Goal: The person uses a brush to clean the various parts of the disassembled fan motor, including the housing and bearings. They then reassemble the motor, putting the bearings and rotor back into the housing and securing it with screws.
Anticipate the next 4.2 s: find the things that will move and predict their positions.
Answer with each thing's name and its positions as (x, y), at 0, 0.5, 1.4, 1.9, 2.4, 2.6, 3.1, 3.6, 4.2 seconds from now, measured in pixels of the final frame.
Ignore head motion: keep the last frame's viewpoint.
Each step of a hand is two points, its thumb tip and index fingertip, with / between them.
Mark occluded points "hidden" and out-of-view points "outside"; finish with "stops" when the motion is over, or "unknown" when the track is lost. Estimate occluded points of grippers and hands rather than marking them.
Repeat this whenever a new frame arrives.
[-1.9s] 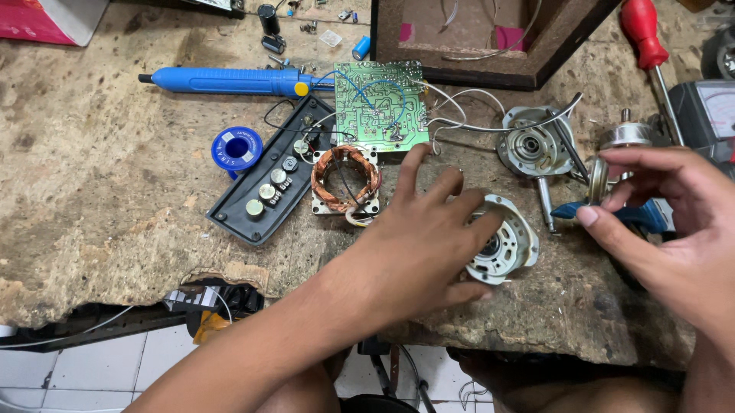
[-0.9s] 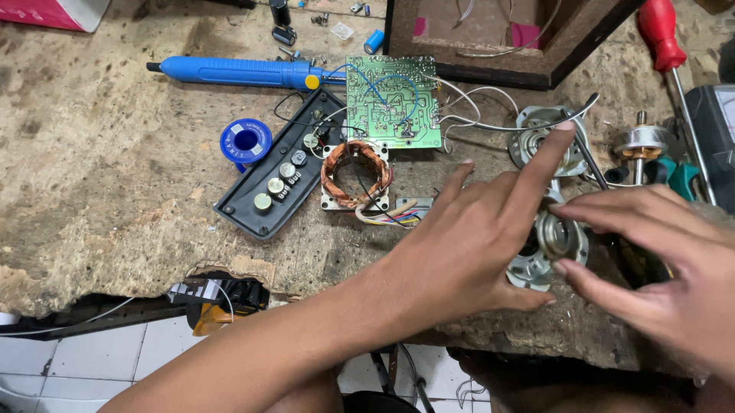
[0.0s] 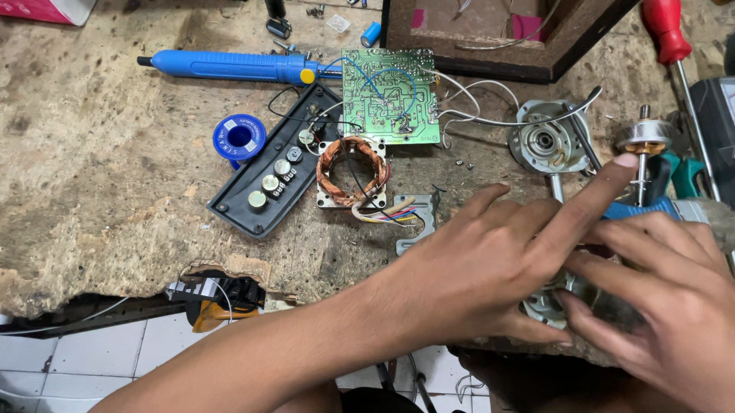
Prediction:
round metal bearing retainer cap: (557, 281) (553, 282) (574, 276) (586, 273) (594, 272) (598, 272) hidden hidden (568, 226)
silver vented motor end housing: (558, 294) (558, 293) (561, 296) (594, 282) (597, 281) (600, 281) (600, 274) (623, 230) (577, 220)
left hand: (569, 347)/(619, 169) (577, 340)/(619, 169) (574, 356)/(631, 185) (616, 348)/(651, 188) (610, 349)/(644, 192) (608, 351)/(646, 191) (609, 347)/(644, 193) (623, 315)/(643, 180) (540, 236)/(571, 193)
right hand: (564, 287)/(566, 263) (572, 301)/(565, 257) (568, 287)/(571, 256) (571, 290)/(590, 244) (576, 285)/(603, 243) (578, 285)/(602, 241) (591, 277)/(613, 238) (599, 246)/(601, 198) (586, 235)/(585, 183)

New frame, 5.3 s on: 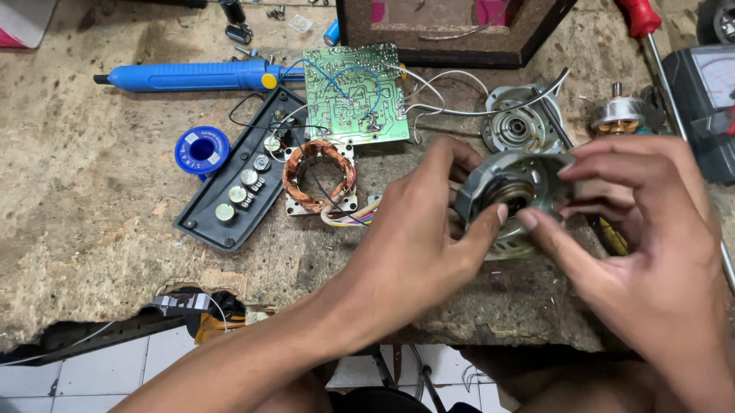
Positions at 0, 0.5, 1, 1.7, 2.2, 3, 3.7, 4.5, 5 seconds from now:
round metal bearing retainer cap: (511, 201) (484, 214) (485, 220) (487, 229) (496, 215) (518, 200) (540, 185) (537, 170) (536, 171)
silver vented motor end housing: (514, 201) (499, 220) (492, 220) (491, 214) (496, 203) (490, 212) (495, 217) stops
blue-handled paintbrush: (650, 198) (650, 198) (650, 198) (650, 198) (650, 198) (650, 198) (627, 190) (601, 181) (706, 100)
left hand: (502, 217)/(487, 186) (483, 219)/(472, 214) (418, 255)/(458, 163) (425, 247)/(462, 170) (430, 249)/(465, 211) (424, 265)/(465, 210) (537, 230)/(526, 150) (532, 213)/(548, 130) (537, 212)/(548, 129)
right hand: (529, 220)/(577, 163) (484, 246)/(507, 198) (478, 248)/(505, 203) (488, 237)/(500, 216) (501, 221)/(509, 201) (496, 221)/(509, 204) (558, 203)/(574, 187) (609, 186)/(621, 154) (699, 140)/(724, 122)

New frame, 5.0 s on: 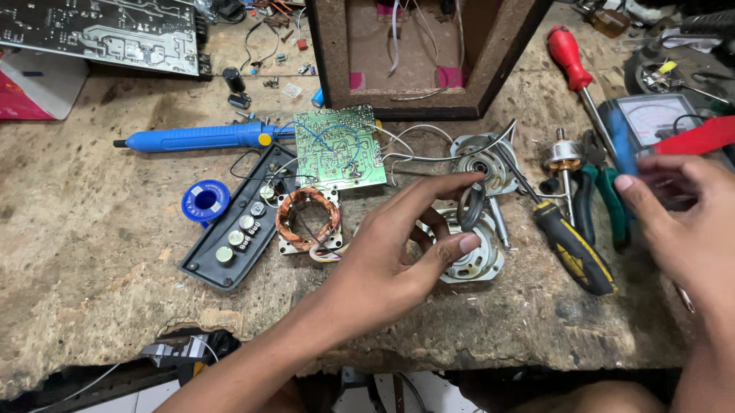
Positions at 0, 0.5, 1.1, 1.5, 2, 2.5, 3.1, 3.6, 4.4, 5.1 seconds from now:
round metal bearing retainer cap: (471, 206) (480, 208) (503, 255) (483, 226) (470, 207) (424, 166) (410, 155) (426, 166) (436, 195) (450, 215)
blue-handled paintbrush: (622, 143) (603, 202) stops
green and black pliers: (598, 179) (598, 179) (601, 182) (623, 157) (726, 99) (623, 139) (482, 239) (499, 239) (518, 260) (521, 273)
motor rotor with shaft: (563, 155) (563, 155) (563, 155) (550, 157) (541, 155) stops
left hand: (472, 238)/(478, 175) (479, 245)/(486, 182) (509, 297)/(521, 222) (487, 263)/(509, 189) (464, 243)/(486, 177) (412, 179)/(442, 144) (394, 173)/(421, 132) (414, 194)/(435, 146) (430, 221)/(444, 176) (446, 240)/(462, 196)
right hand: (623, 175)/(641, 159) (575, 209)/(600, 205) (576, 218)/(600, 214) (681, 194)/(660, 179) outside (689, 222)/(641, 224) (545, 288)/(496, 278) (567, 297)/(503, 253) (567, 304)/(518, 284) (551, 303)/(514, 300)

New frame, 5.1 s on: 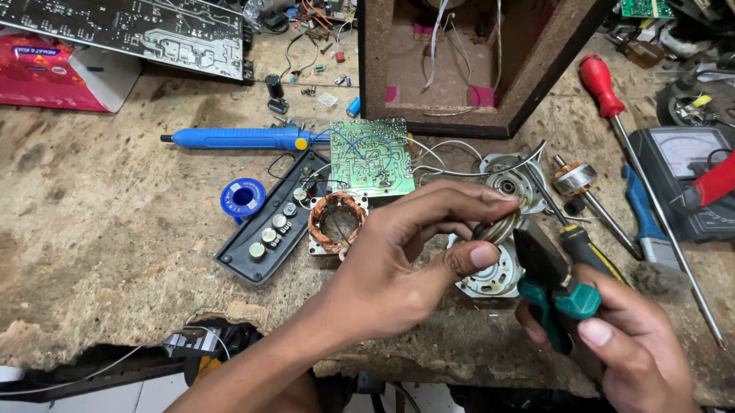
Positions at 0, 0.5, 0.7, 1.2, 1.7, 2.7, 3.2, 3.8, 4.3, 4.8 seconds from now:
round metal bearing retainer cap: (500, 226) (499, 232) (503, 228) (501, 253) (476, 226) (494, 248) hidden hidden hidden hidden
green and black pliers: (557, 290) (564, 294) (567, 292) (571, 309) (560, 303) (558, 302) (561, 320) (569, 330) stops
left hand: (495, 249)/(512, 209) (475, 254)/(510, 220) (499, 264)/(520, 192) (505, 288)/(535, 226) (474, 247)/(513, 206) (484, 268)/(500, 237) (479, 253)/(520, 254) (496, 284)/(536, 261) (470, 290)/(522, 264) (473, 281)/(531, 271)
right hand: (589, 321)/(546, 317) (605, 327)/(555, 319) (608, 327)/(565, 317) (605, 337)/(555, 332) (610, 329)/(563, 336) (609, 314)/(548, 316) (613, 332)/(529, 316) (606, 369)/(531, 318) (605, 365)/(535, 350) (623, 354)/(552, 353)

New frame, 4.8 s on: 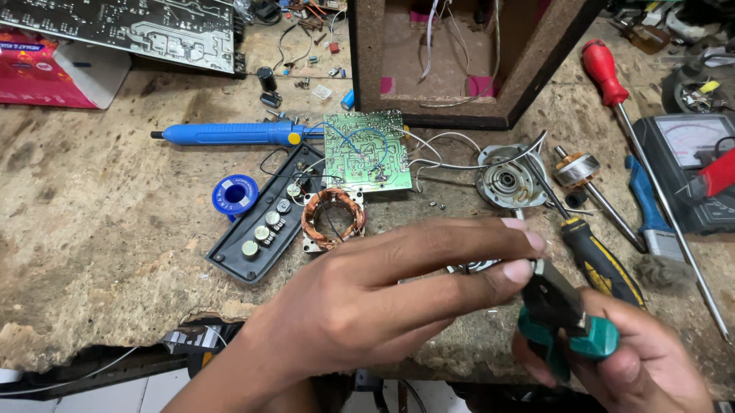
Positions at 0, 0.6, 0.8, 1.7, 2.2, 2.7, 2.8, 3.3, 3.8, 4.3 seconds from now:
round metal bearing retainer cap: hidden (491, 291) (473, 261) (466, 248) (477, 290) (470, 290) (464, 291) stops
green and black pliers: (565, 325) (571, 329) (580, 319) (566, 301) (562, 315) (552, 314) (552, 314) (556, 311) (551, 317) (557, 324)
left hand: (460, 285)/(522, 274) (462, 301)/(507, 279) (474, 297)/(484, 241) (473, 239)/(469, 229) (491, 270)/(485, 260) (486, 273)/(478, 260) (482, 273)/(477, 262) (486, 267)/(480, 259) (488, 273)/(482, 266) (486, 278)/(474, 266)
right hand: (622, 358)/(549, 353) (632, 361)/(547, 346) (662, 354)/(596, 349) (581, 337)/(599, 340) (580, 354)/(596, 355) (567, 354)/(586, 351) (563, 350)/(588, 348) (566, 351)/(586, 341) (549, 357)/(587, 350) (548, 363)/(594, 364)

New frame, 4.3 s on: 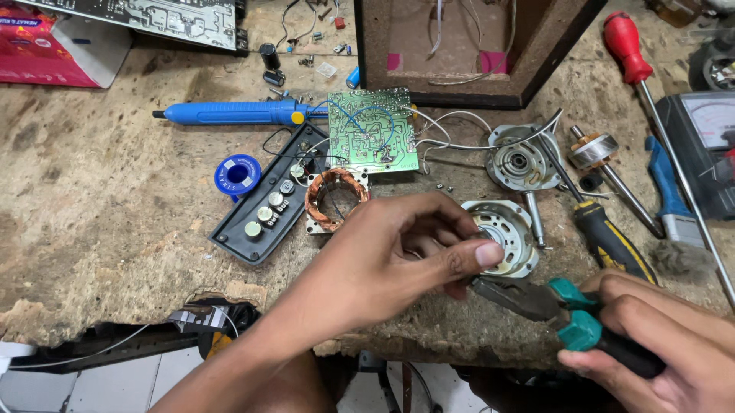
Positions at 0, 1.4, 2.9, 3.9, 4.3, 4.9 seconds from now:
round metal bearing retainer cap: (469, 275) (471, 234) (460, 233) (462, 240) stops
silver vented motor end housing: (498, 239) (490, 254) (476, 283) (479, 284) stops
green and black pliers: (566, 310) (621, 208) stops
left hand: (492, 261)/(480, 248) (491, 265)/(496, 216) (474, 257)/(482, 213) (478, 264)/(483, 223) stops
right hand: (555, 349)/(603, 351) (507, 307)/(508, 287) (523, 305)/(496, 273) (526, 304)/(488, 286) (531, 305)/(490, 280) (538, 307)/(499, 279)

